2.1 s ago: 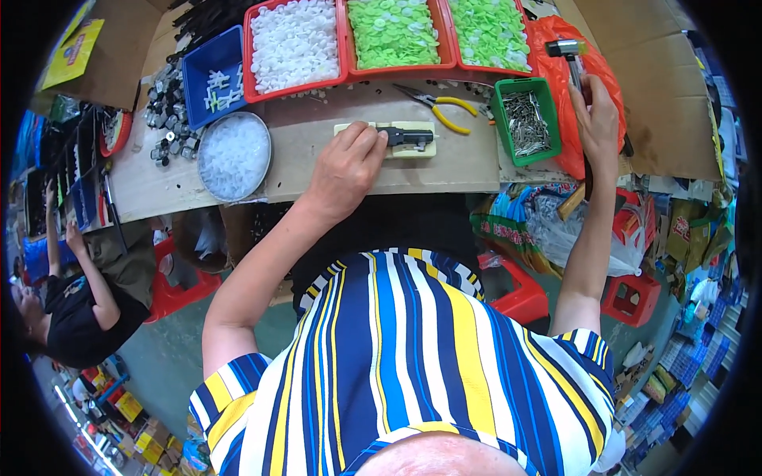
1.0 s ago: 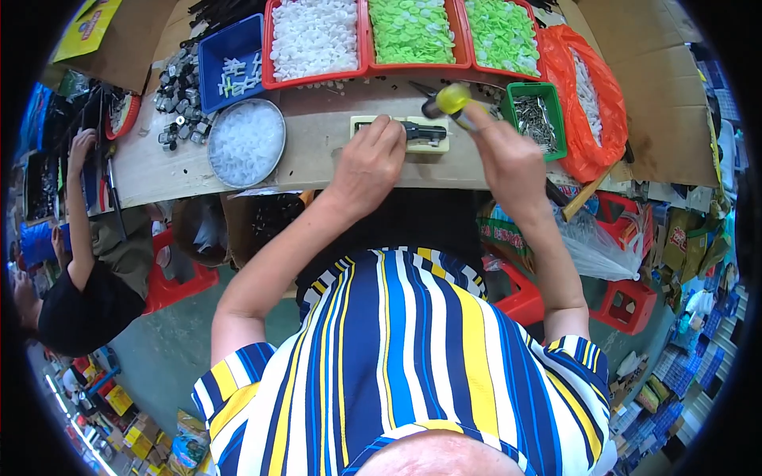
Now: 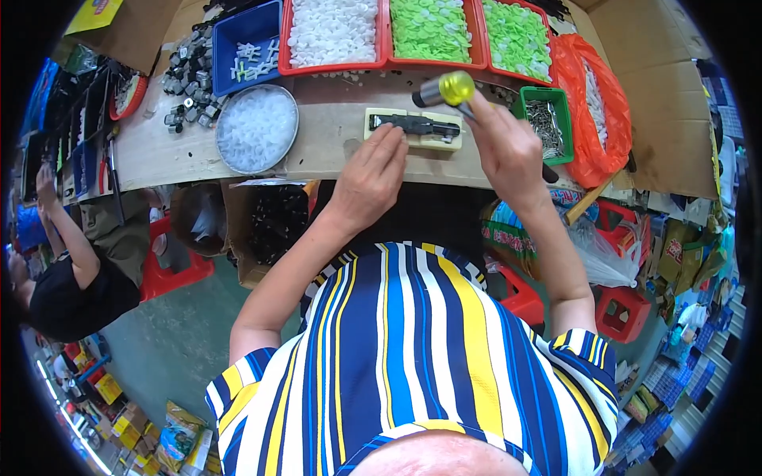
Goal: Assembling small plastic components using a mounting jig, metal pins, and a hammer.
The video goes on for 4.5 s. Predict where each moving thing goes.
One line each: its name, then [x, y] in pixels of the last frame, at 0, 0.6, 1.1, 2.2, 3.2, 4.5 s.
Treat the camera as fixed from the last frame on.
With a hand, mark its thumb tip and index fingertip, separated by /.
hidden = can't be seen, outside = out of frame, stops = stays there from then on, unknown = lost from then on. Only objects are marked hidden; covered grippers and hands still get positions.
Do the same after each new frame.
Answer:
mallet with black handle: [498, 134] [518, 162] [537, 148] [567, 101] stops
yellow-handled pliers: [480, 100] [480, 100] [480, 100] [467, 102] [441, 157] [463, 104]
black plastic gearbox housing: [414, 125] [414, 125] [414, 125] [371, 106] [390, 141] hidden
left hand: [397, 163]/[405, 143] [414, 151]/[422, 131] [413, 152]/[419, 130] [403, 113]/[392, 99] [398, 141]/[387, 146] [279, 13]/[277, 9]
right hand: [473, 127]/[452, 91] [498, 152]/[491, 121] [517, 132]/[514, 104] [474, 119]/[475, 105] [459, 175]/[451, 164] [475, 129]/[471, 107]

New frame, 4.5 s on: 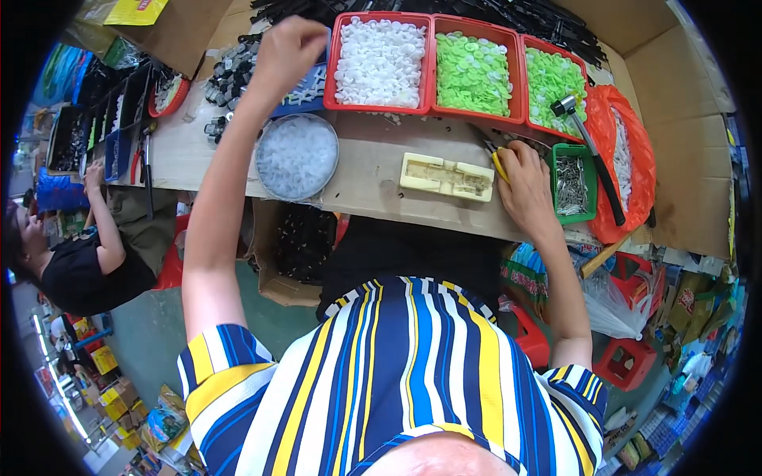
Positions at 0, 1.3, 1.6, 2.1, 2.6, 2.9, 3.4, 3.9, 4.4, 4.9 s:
small silver motor: hidden hidden hidden hidden [346, 179] [417, 178] [419, 170] stops
left hand: [324, 42]/[322, 37] [434, 203]/[451, 190] [260, 156]/[262, 143] [244, 148]/[243, 133] [337, 168]/[340, 154] [406, 162]/[404, 162] [406, 184]/[408, 168] [405, 192]/[407, 173] [388, 98]/[387, 93] [396, 84]/[393, 79]
right hand: [504, 177]/[503, 155] [475, 193]/[471, 181] [480, 190]/[476, 182] [469, 188]/[465, 176] [435, 189]/[429, 168] [423, 193]/[420, 168] [423, 180]/[424, 163] [440, 181]/[442, 165] [561, 177]/[564, 170] [566, 175]/[568, 172]

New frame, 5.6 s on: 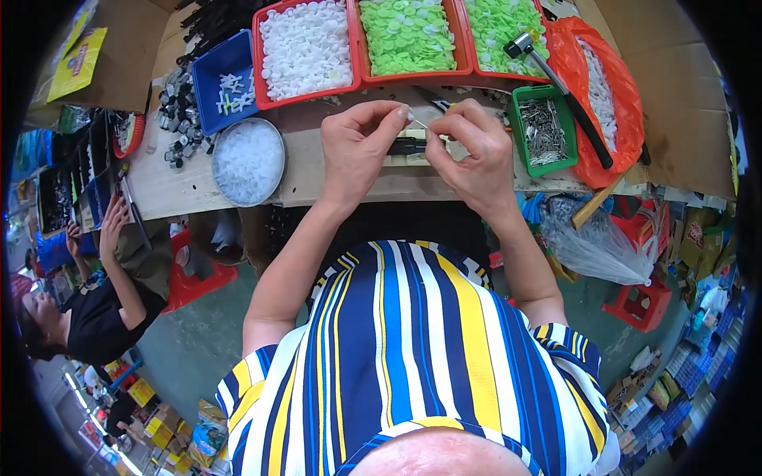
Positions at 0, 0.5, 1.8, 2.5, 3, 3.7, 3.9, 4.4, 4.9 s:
small white plastic gear: [407, 114] [406, 118] [386, 147] stops
thin metal pin: [420, 124] [417, 131] [392, 148] [387, 148] hidden hidden hidden hidden hidden
small pale green gear: hidden hidden hidden hidden hidden hidden [440, 66] [456, 103] [455, 107]
thin metal pin: hidden hidden hidden hidden hidden hidden [523, 108] [461, 106] [457, 110]
left hand: [402, 113]/[406, 108] [402, 120]/[400, 112] [385, 168]/[380, 147] [386, 168]/[385, 151] [416, 84]/[414, 74] [430, 43]/[433, 40] [438, 62]/[438, 61] [451, 97]/[451, 94] [449, 103]/[450, 101]
right hand: [431, 136]/[436, 133] [424, 138]/[427, 135] [401, 144]/[400, 137] [406, 141]/[407, 133] [538, 128]/[541, 121] [535, 123]/[537, 116] [526, 114]/[528, 105] [465, 113]/[464, 99] [461, 121]/[462, 107]

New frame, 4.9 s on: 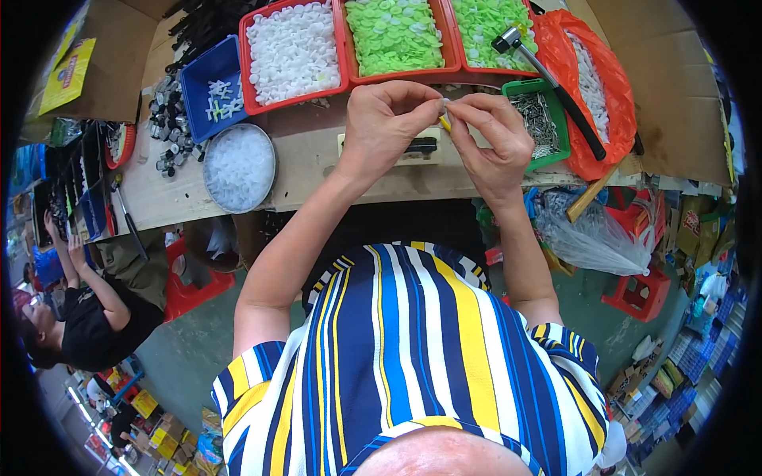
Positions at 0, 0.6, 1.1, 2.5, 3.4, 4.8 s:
small pale green gear: [444, 105] [431, 126] [386, 148] [382, 141] [372, 152] hidden
thin metal pin: [446, 108] [430, 131] [387, 149] hidden hidden hidden
left hand: [438, 101]/[439, 99] [426, 136]/[422, 114] [383, 171]/[378, 146] [364, 173]/[374, 157] [475, 38]/[472, 31] [448, 113]/[459, 118]
right hand: [451, 119]/[451, 105] [436, 128]/[438, 117] [398, 150]/[399, 143] [403, 149]/[399, 140] [520, 115]/[523, 112] [476, 130]/[484, 123]

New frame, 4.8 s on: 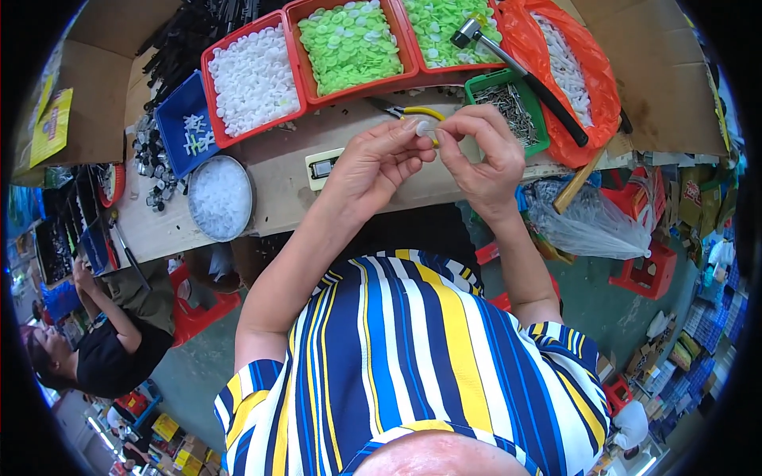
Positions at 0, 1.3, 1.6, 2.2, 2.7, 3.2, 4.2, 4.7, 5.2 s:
small pale green gear: [425, 129] [364, 151] [357, 160] [359, 162] [361, 163] [363, 161] hidden hidden hidden
thin metal pin: [435, 136] [367, 156] [360, 162] hidden hidden hidden hidden hidden hidden
left hand: [406, 122]/[421, 124] [365, 174]/[353, 150] [352, 187]/[345, 167] [359, 189]/[358, 169] [359, 189]/[362, 170] [363, 187]/[364, 169] [355, 190]/[357, 168] [294, 160]/[287, 142] [224, 107]/[218, 95]
right hand: [437, 135]/[445, 126] [376, 158]/[377, 150] [370, 157]/[370, 152] [373, 160]/[373, 155] [374, 162]/[371, 157] [378, 162]/[364, 151] [563, 92]/[565, 66] [590, 63]/[587, 48] [576, 53]/[572, 33]

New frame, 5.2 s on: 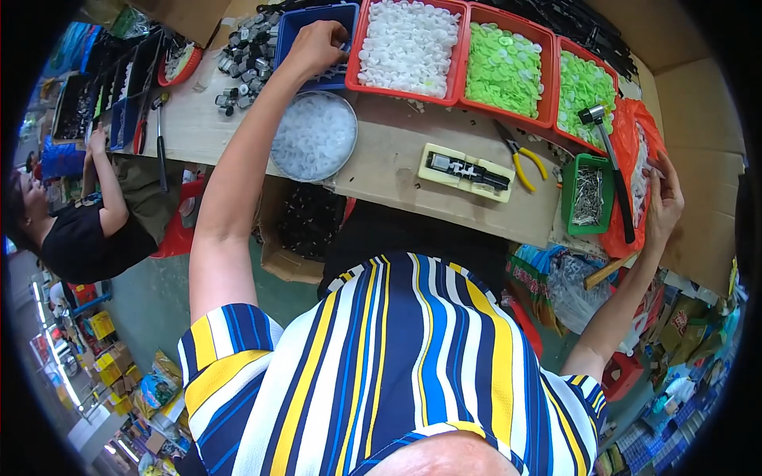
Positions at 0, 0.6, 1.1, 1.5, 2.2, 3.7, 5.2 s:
long white plastic lever: [650, 169] [532, 184] [530, 178] [485, 170] [455, 167] [474, 171] [491, 181]
small white plastic connector: hidden [311, 88] [305, 110] [335, 118] [423, 145] [446, 152] [484, 176]
left hand: [345, 50]/[343, 36] [309, 92]/[308, 83] [305, 117]/[302, 109] [332, 124]/[328, 110] [418, 151]/[418, 133] [441, 157]/[441, 142] [470, 179]/[477, 172]
right hand: [655, 170]/[659, 152] [537, 187]/[541, 159] [535, 184]/[540, 160] [500, 176]/[501, 158] [471, 172]/[471, 151] [491, 179]/[490, 160] [497, 192]/[504, 180]

